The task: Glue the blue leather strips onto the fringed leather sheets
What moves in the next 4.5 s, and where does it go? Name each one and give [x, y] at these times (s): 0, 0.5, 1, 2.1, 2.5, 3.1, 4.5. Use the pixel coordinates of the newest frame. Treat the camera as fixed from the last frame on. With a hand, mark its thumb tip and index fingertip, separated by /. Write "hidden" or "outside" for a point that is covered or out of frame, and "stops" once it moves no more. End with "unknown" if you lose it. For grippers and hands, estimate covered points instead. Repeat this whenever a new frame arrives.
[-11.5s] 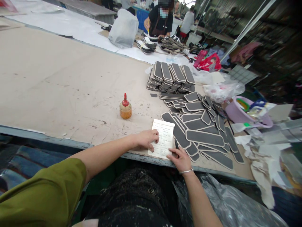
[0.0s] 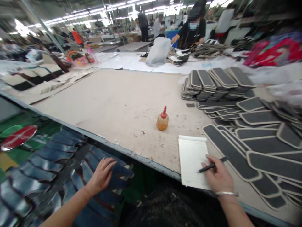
white lined notepad: [194, 161] [194, 161] [194, 161] [188, 146] [195, 160] [200, 164] [195, 163]
black pen: [213, 165] [213, 165] [214, 167] hidden hidden [243, 145] [204, 154]
left hand: [112, 170]/[119, 163] [174, 146]/[177, 142] [188, 136]/[191, 135] [190, 141]/[195, 139] [190, 144]/[198, 141] [186, 141]/[193, 138] [184, 143]/[192, 139]

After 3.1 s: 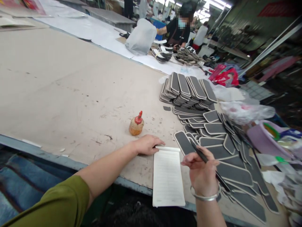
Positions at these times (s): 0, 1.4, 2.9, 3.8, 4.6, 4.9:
black pen: [209, 165] [174, 166] stops
right hand: [211, 160]/[195, 150] [161, 156]/[162, 157] stops

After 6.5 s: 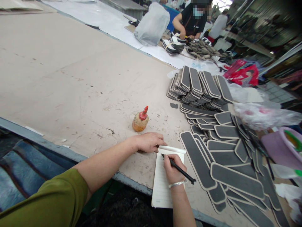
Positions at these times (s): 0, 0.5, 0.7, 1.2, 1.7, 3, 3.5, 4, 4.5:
black pen: [179, 168] [180, 169] [185, 171] [181, 169] [181, 169] [186, 171] [180, 168] [176, 165] [176, 165]
right hand: [166, 155]/[166, 158] [167, 155]/[168, 158] [171, 157]/[171, 160] [168, 156]/[169, 158] [167, 156]/[168, 158] [174, 157]/[173, 158] [170, 158]/[168, 154] [165, 154]/[165, 155] [166, 154]/[165, 155]

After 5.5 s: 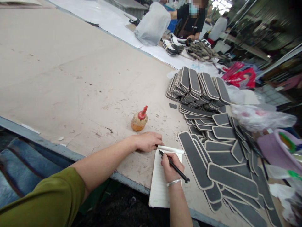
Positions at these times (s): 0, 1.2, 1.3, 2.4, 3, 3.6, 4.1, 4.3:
white lined notepad: [164, 177] [168, 179] [168, 179] [174, 153] [169, 157] [170, 159] [167, 166] [167, 169]
black pen: [174, 166] [203, 183] [202, 183] [211, 182] [212, 186] [216, 190] [233, 196] [248, 203]
left hand: [156, 148]/[163, 149] [160, 148]/[166, 149] [162, 148]/[166, 150] [170, 145]/[173, 141] [168, 149]/[175, 145] [167, 152]/[175, 148] [166, 158]/[172, 157] [166, 161]/[170, 161]
right hand: [165, 154]/[164, 156] [196, 166]/[198, 160] [197, 168]/[199, 163] [199, 163]/[201, 162] [189, 168]/[196, 169] [189, 169]/[196, 170] [220, 171]/[228, 173] [234, 174]/[247, 182]

